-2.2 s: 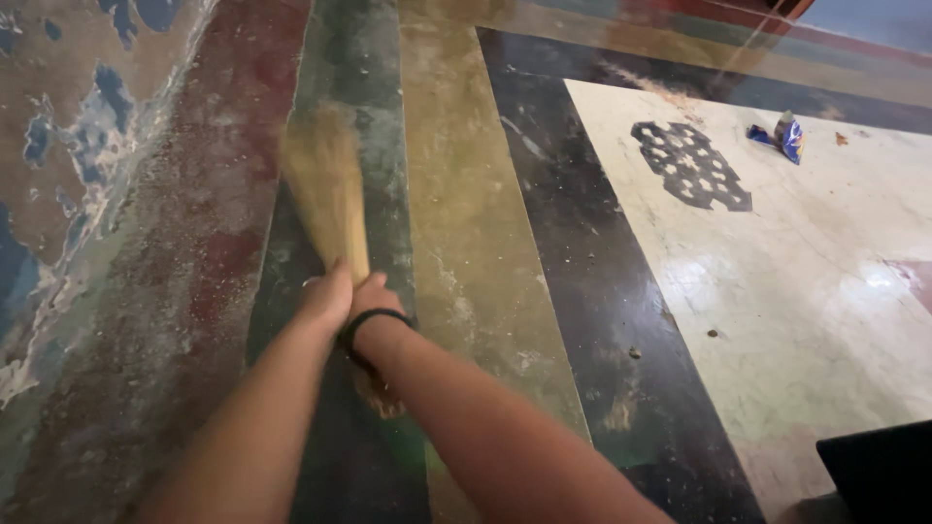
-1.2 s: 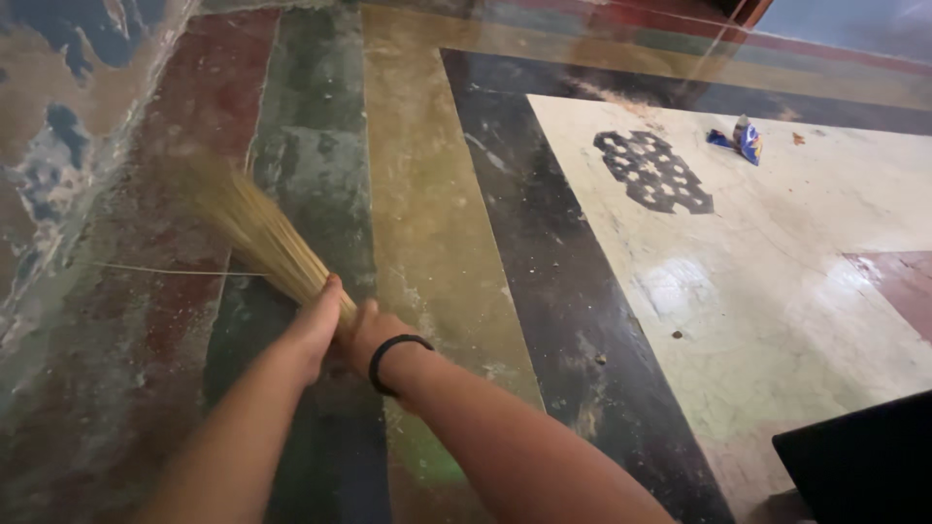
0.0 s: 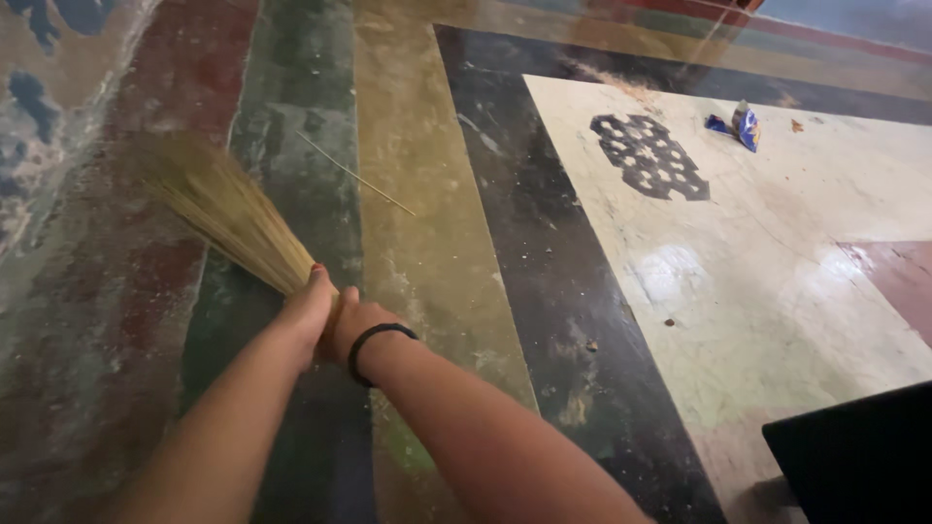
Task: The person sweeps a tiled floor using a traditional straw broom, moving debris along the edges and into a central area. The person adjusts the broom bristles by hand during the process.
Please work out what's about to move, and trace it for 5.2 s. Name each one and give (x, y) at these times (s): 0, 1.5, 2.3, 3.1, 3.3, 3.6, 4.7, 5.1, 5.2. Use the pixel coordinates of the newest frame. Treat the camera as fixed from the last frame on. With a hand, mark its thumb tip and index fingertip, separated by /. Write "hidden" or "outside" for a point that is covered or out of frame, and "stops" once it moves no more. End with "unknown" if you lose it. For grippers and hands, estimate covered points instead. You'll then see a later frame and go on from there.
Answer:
straw broom: (250, 233) (290, 202) (284, 203) (221, 190) (139, 196) (206, 194) (314, 183) (229, 144) (243, 154)
left hand: (315, 261)/(328, 289) (359, 262)/(354, 280) (326, 258)/(322, 273) (238, 243)/(248, 275) (229, 234)/(248, 271) (220, 230)/(247, 269) (267, 198)/(269, 228) (273, 187)/(295, 221) (270, 192)/(294, 225)
right hand: (319, 342)/(354, 305) (348, 317)/(365, 284) (302, 302)/(332, 272) (214, 287)/(262, 272) (202, 300)/(239, 272) (203, 293)/(249, 270) (304, 250)/(337, 246) (271, 250)/(311, 229) (269, 249)/(314, 230)

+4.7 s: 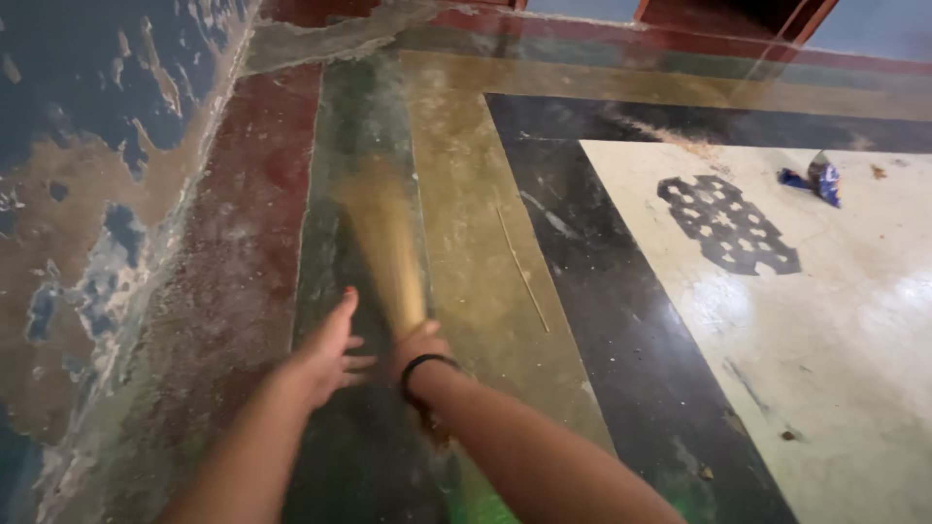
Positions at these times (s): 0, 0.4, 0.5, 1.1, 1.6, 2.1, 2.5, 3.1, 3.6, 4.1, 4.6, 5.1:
straw broom: (393, 266) (311, 235) (324, 244) (331, 251) (315, 238) (370, 204) (333, 214) (330, 203) (334, 206) (293, 196) (298, 161) (390, 167)
left hand: (351, 294)/(347, 315) (358, 283)/(375, 308) (354, 286)/(372, 311) (390, 295)/(386, 309) (374, 279)/(381, 299) (379, 260)/(386, 278) (359, 258)/(366, 275) (346, 264)/(355, 280) (355, 256)/(365, 269) (342, 257)/(353, 268) (346, 228)/(345, 230) (401, 232)/(394, 217)
right hand: (386, 342)/(418, 331) (354, 347)/(391, 315) (352, 347)/(394, 316) (362, 337)/(390, 314) (365, 321)/(374, 302) (373, 292)/(394, 273) (355, 284)/(375, 278) (339, 280)/(359, 281) (357, 266)/(368, 275) (329, 295)/(359, 262) (356, 256)/(371, 235) (400, 247)/(419, 248)

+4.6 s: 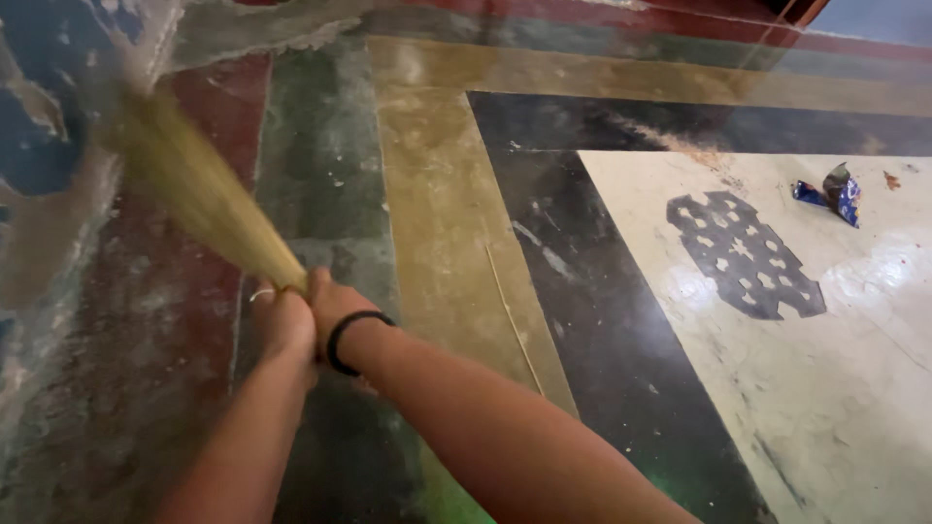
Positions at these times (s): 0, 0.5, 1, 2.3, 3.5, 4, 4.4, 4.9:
straw broom: (218, 208) (344, 203) (373, 227) (340, 176) (425, 163) (409, 179) (273, 190) (253, 198)
left hand: (290, 289)/(292, 283) (362, 285)/(354, 261) (371, 292)/(369, 274) (373, 240)/(386, 268) (418, 219)/(418, 246) (398, 240)/(407, 263) (362, 235)/(370, 254) (340, 242)/(343, 254)
right hand: (305, 327)/(325, 293) (362, 307)/(386, 300) (362, 315)/(390, 310) (386, 274)/(397, 260) (419, 245)/(439, 242) (402, 243)/(424, 249) (354, 304)/(362, 258) (334, 288)/(349, 261)

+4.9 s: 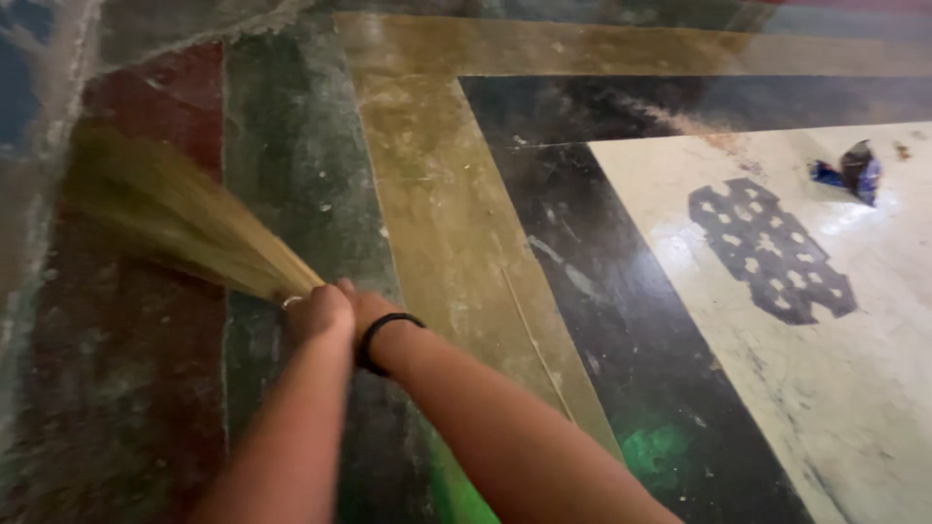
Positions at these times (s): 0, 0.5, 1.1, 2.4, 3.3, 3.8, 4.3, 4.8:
straw broom: (218, 240) (225, 182) (223, 197) (167, 216) (245, 178) (230, 175) (275, 150) (245, 133)
left hand: (331, 283)/(335, 291) (321, 264)/(313, 263) (289, 294)/(282, 297) (256, 268)/(262, 289) (242, 247)/(277, 259) (229, 224)/(275, 248) (316, 189)/(347, 214) (329, 173)/(340, 192)
right hand: (330, 338)/(343, 301) (330, 299)/(350, 264) (282, 330)/(313, 292) (257, 332)/(283, 279) (233, 281)/(279, 279) (241, 270)/(280, 265) (307, 245)/(336, 215) (279, 233)/(290, 211)

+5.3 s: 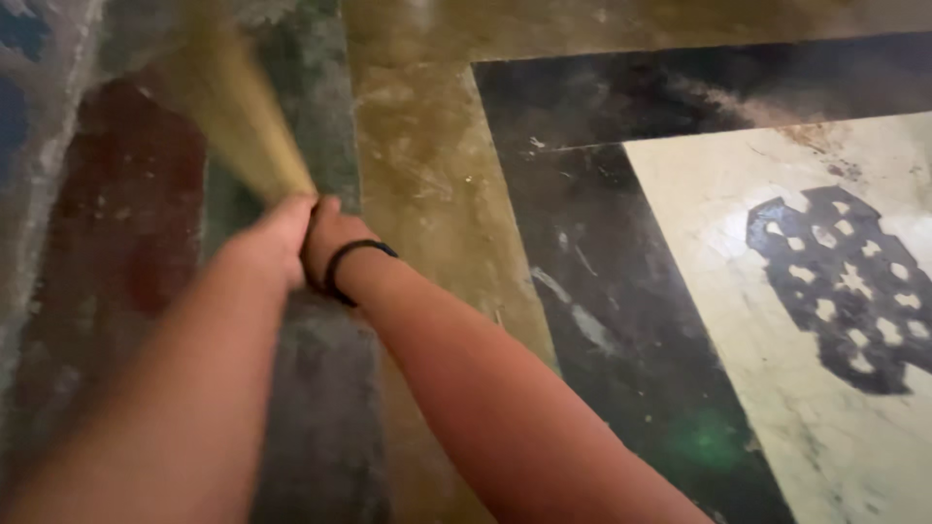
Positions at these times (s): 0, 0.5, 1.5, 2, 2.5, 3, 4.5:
straw broom: (250, 131) (250, 131) (342, 110) (211, 106) (151, 90) (201, 81) (193, 112)
left hand: (327, 200)/(349, 224) (293, 198)/(315, 221) (340, 165)/(358, 194) (280, 161)/(293, 190) (272, 156)/(287, 188) (259, 167)/(276, 196) (233, 182)/(268, 183)
right hand: (309, 251)/(328, 218) (279, 252)/(306, 222) (303, 209)/(348, 193) (267, 219)/(296, 185) (240, 200)/(273, 186) (236, 201)/(265, 184) (246, 191)/(282, 186)

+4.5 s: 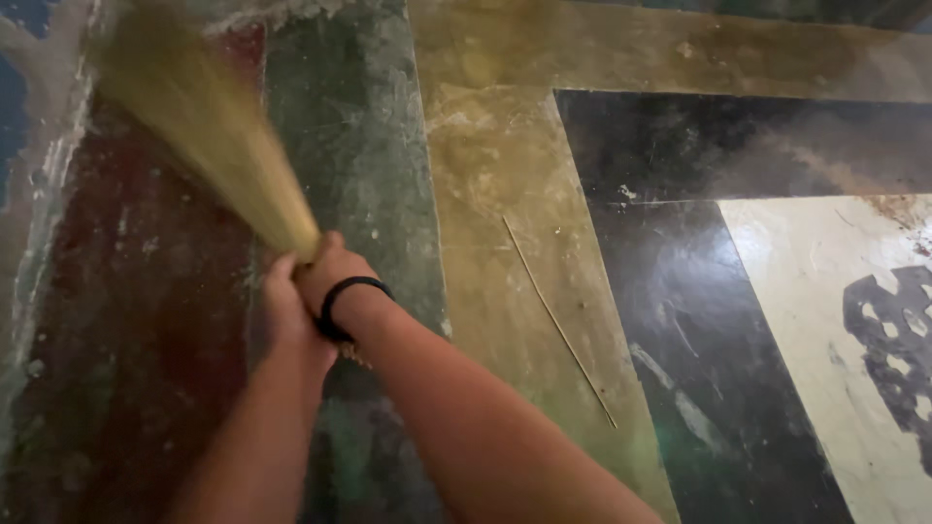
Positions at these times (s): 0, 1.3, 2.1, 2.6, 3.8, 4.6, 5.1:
straw broom: (236, 160) (393, 133) (338, 110) (347, 90) (352, 94) (228, 57) (317, 53)
left hand: (286, 250)/(318, 242) (357, 203)/(390, 231) (326, 208)/(343, 196) (345, 178)/(353, 169) (328, 178)/(341, 165) (292, 157)/(288, 142) (311, 138)/(315, 124)
right hand: (297, 257)/(331, 243) (364, 212)/(386, 224) (335, 221)/(359, 217) (340, 197)/(368, 199) (330, 189)/(361, 197) (295, 170)/(319, 166) (318, 148)/(343, 150)

